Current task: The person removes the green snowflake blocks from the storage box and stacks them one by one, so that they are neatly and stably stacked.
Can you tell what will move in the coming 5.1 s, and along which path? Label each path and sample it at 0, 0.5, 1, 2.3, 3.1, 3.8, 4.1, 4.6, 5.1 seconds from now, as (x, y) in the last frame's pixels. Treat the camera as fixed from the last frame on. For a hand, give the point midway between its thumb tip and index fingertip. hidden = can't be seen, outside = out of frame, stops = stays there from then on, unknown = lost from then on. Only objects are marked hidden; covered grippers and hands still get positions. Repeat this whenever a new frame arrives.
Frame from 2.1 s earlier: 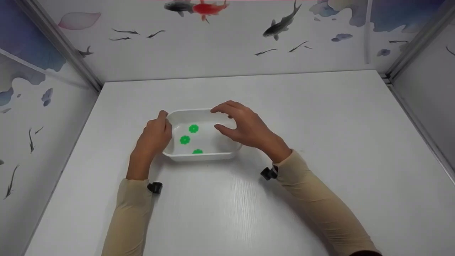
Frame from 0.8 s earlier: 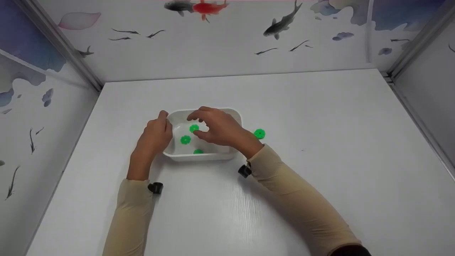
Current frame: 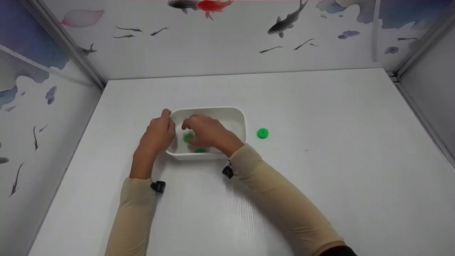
green snowflake block: (188, 138) (188, 138) (188, 138) (195, 135) (206, 127) (213, 125) (218, 126) (228, 127) (240, 126)
right hand: (191, 135) (190, 140) (194, 140) (200, 138) (205, 132) (213, 129) (218, 130) (229, 131) (241, 131)

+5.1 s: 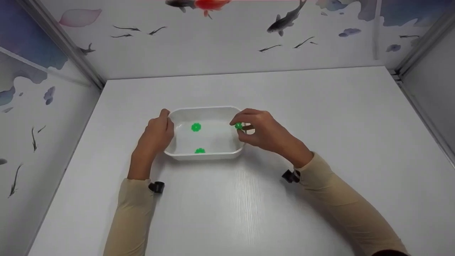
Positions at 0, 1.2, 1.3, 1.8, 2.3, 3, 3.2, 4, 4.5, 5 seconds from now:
green snowflake block: (239, 126) (264, 129) (264, 129) (263, 131) stops
right hand: (240, 131) (263, 133) (263, 133) (262, 135) (261, 136) (260, 125) (258, 121) (236, 124) (223, 134) (207, 147)

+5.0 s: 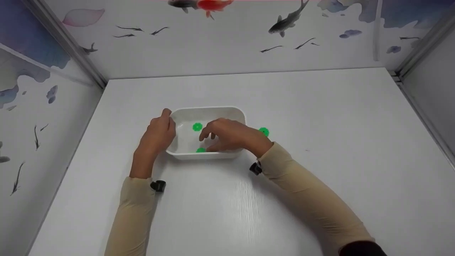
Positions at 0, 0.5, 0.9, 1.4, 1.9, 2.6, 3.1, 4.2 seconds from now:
green snowflake block: (201, 150) (201, 150) (199, 150) (200, 148) (202, 143) (205, 137) (210, 134) (234, 128)
right hand: (209, 147) (205, 149) (202, 148) (205, 149) (203, 146) (207, 140) (213, 138) (235, 134)

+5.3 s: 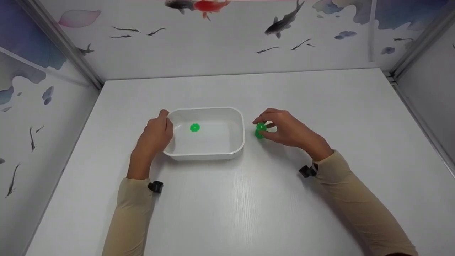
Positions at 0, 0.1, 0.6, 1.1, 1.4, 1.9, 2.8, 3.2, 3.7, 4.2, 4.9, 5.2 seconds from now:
right hand: (260, 131) (260, 132) (260, 135) (259, 134) (257, 131) (243, 125) (207, 122) (200, 129) (199, 131) (197, 133) (205, 136) (205, 137)

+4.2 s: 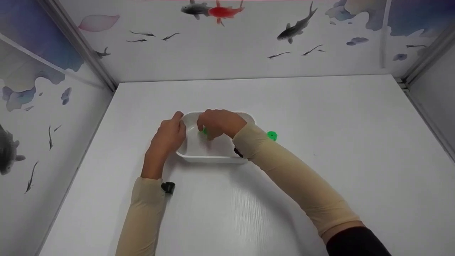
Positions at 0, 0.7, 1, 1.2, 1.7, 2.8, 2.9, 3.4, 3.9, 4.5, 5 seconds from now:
green snowflake block: (205, 131) hidden hidden hidden hidden (219, 131) (221, 129) (234, 127) (254, 131) (270, 130) (273, 133)
right hand: (209, 136) (216, 138) (217, 139) (217, 140) (217, 141) (220, 137) (222, 136) (235, 133) (254, 136) (270, 135) (271, 137)

